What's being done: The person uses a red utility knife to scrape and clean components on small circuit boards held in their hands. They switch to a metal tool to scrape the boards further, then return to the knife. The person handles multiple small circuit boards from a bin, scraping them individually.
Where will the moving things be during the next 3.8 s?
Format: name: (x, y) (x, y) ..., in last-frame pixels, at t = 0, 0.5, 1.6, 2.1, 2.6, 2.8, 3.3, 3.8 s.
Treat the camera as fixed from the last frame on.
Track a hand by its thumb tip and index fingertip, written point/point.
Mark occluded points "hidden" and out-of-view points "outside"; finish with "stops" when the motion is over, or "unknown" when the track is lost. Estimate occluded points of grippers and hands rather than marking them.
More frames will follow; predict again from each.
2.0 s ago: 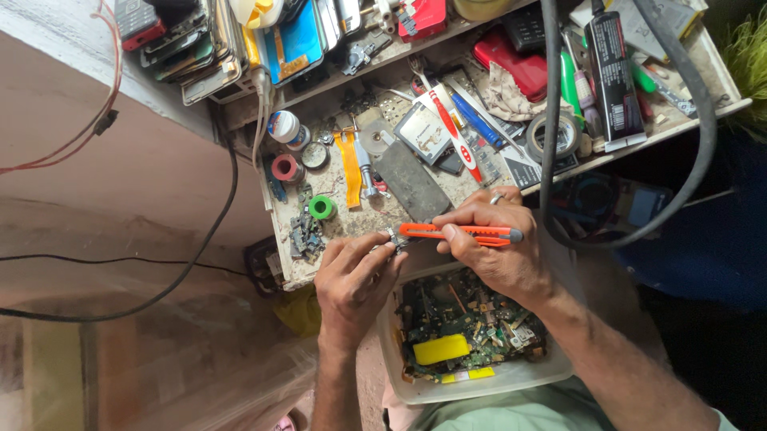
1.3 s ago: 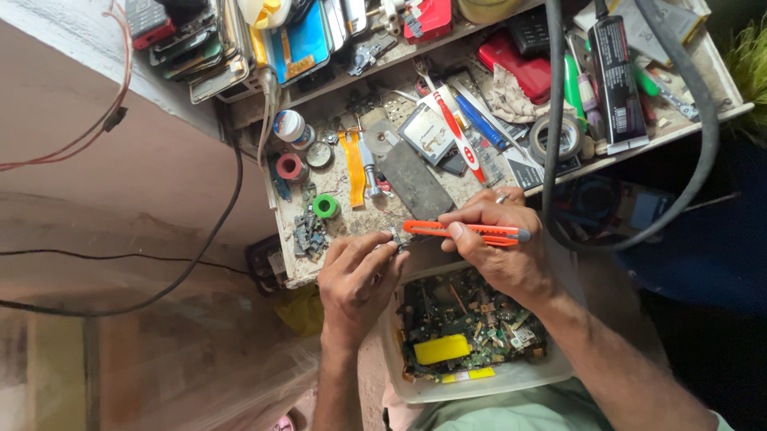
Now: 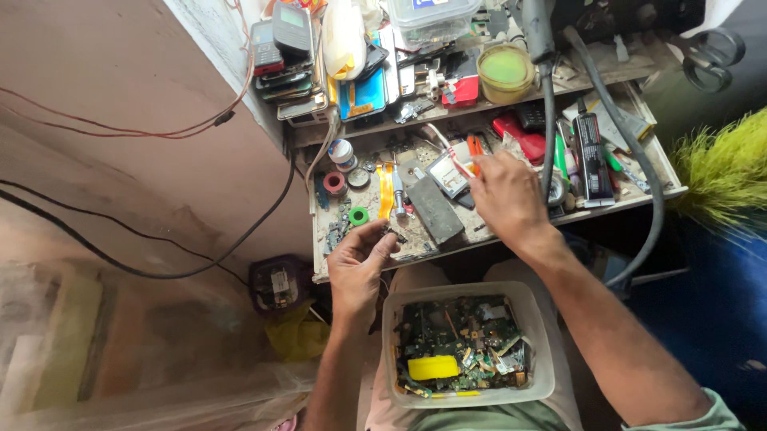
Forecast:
red and white toothbrush: (458, 162) (476, 166) (453, 291) (448, 270) (448, 273) (452, 277) (647, 327) hidden
small circuit board: (395, 236) (390, 235) (409, 246) (416, 240) (413, 240) (412, 242) (402, 233) (410, 239)
left hand: (390, 238)/(387, 222) (388, 237)/(385, 222) (410, 258)/(405, 238) (417, 252)/(412, 236) (407, 248)/(402, 233) (408, 250)/(403, 233) (401, 239)/(397, 224) (409, 242)/(407, 229)
right hand: (473, 178)/(475, 160) (476, 182)/(484, 162) (460, 312)/(454, 281) (456, 294)/(449, 265) (452, 295)/(446, 265) (450, 296)/(446, 267) (494, 285)/(481, 266) (440, 191)/(435, 171)

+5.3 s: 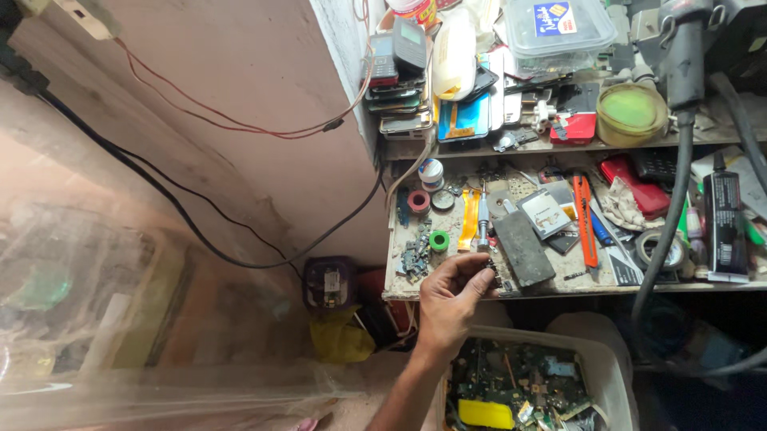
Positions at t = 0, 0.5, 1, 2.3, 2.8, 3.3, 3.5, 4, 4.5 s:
red and white toothbrush: hidden (528, 318) (526, 323) (525, 311) (557, 331) (529, 321) (523, 324) (563, 319) (561, 328)
small circuit board: (493, 268) (491, 272) (491, 272) (492, 273) (481, 273) (487, 277) (479, 273) (490, 295) (510, 337)
left hand: (487, 273)/(487, 257) (486, 278)/(486, 262) (489, 278)/(488, 262) (488, 281)/(485, 264) (477, 281)/(475, 264) (482, 284)/(479, 266) (477, 281)/(474, 263) (483, 299)/(474, 287) (505, 345)/(493, 334)
right hand: (511, 202)/(512, 162) (527, 344)/(527, 301) (522, 342)/(525, 301) (520, 342)/(526, 302) (544, 356)/(548, 314) (523, 343)/(521, 301) (524, 343)/(518, 301) (551, 341)/(553, 303) (533, 342)/(526, 337)

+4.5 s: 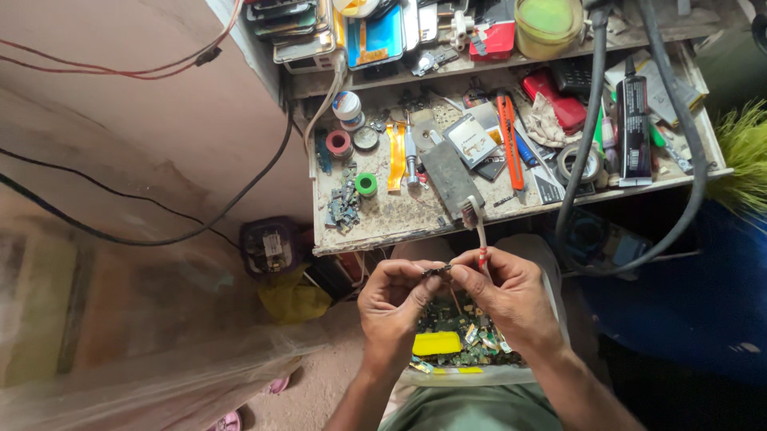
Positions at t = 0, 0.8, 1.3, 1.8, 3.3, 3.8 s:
red and white toothbrush: (483, 254) (484, 255) (461, 267) (446, 286) (449, 275) (493, 140)
small circuit board: (436, 272) (440, 277) (412, 263) (408, 262) (405, 258) (423, 260)
left hand: (431, 281)/(419, 273) (431, 293)/(427, 278) (411, 279)/(405, 273) (407, 278)/(400, 273) (404, 276)/(398, 267) (414, 279)/(423, 270)
right hand: (458, 273)/(452, 269) (459, 276)/(450, 275) (460, 287)/(454, 247) (445, 306)/(441, 264) (456, 287)/(451, 249) (506, 166)/(496, 134)

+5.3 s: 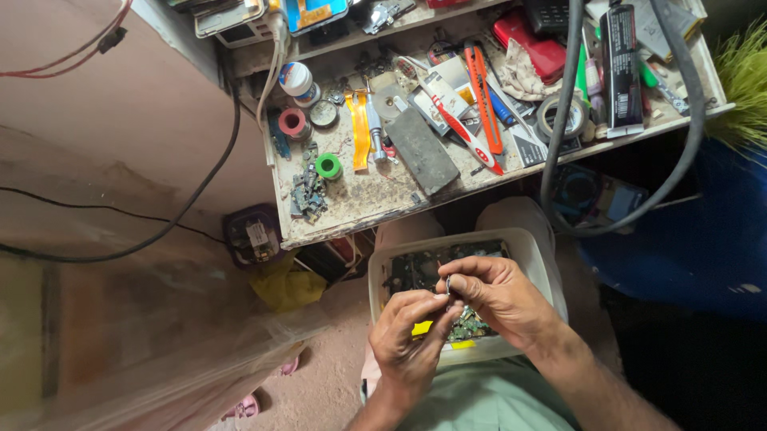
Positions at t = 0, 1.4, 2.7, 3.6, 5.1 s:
small circuit board: (448, 287) (432, 284) (428, 285) (426, 288) (425, 294)
left hand: (455, 311)/(442, 298) (424, 300)/(416, 280) (425, 301)/(418, 268) (422, 295)/(421, 269) (417, 300)/(410, 285)
right hand: (461, 280)/(446, 272) (459, 284)/(446, 271) (448, 303)/(442, 287) (440, 314)/(438, 279) (443, 312)/(441, 286)

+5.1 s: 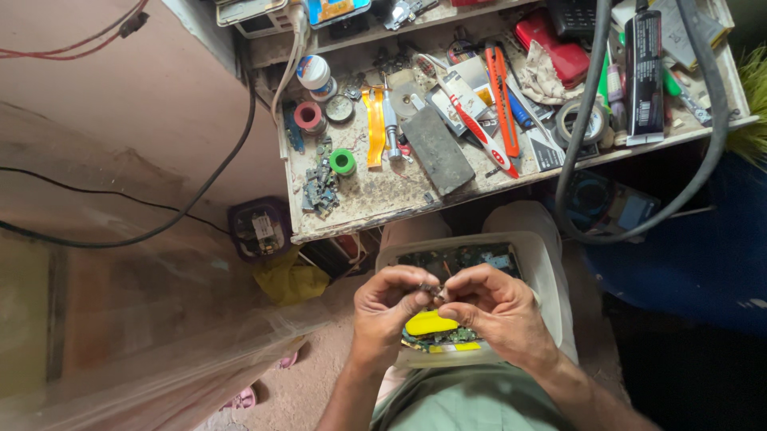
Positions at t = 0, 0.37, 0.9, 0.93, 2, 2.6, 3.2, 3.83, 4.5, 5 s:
small circuit board: (435, 293) (439, 303) (453, 292) (455, 290) (404, 185) (423, 190) (422, 192) stops
metal tweezers: (530, 110) (530, 110) (530, 110) (530, 110) (538, 54) (468, 159) (479, 163) (476, 171) (468, 168) (479, 174)
left hand: (427, 298)/(421, 283) (429, 312)/(422, 307) (447, 304)/(443, 290) (449, 302)/(445, 287) (403, 195)/(398, 182) (408, 202)/(403, 189) stops
right hand: (451, 312)/(451, 287) (457, 309)/(455, 285) (467, 307)/(461, 295) (469, 307)/(462, 295) (540, 115)/(548, 80) (452, 184)/(449, 177) (443, 193)/(440, 182) (437, 198)/(432, 190) (449, 195)/(442, 191) (440, 196)/(435, 188)

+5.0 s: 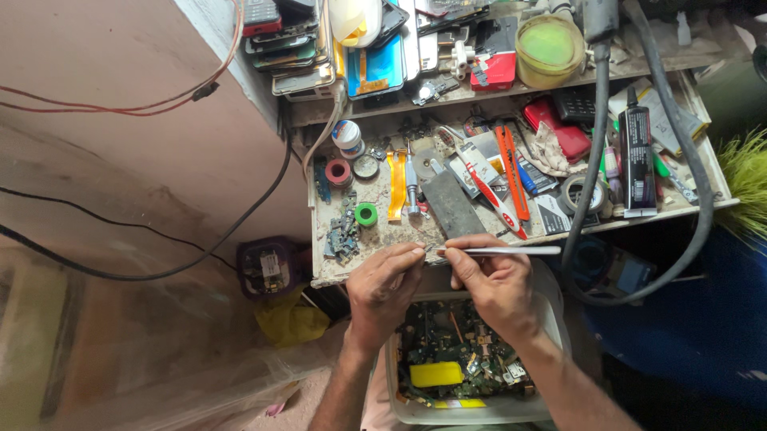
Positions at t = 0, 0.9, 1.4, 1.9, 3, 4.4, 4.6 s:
metal tweezers: (500, 250) (482, 244) (501, 250) (495, 257) (502, 238) (489, 248) (482, 244)

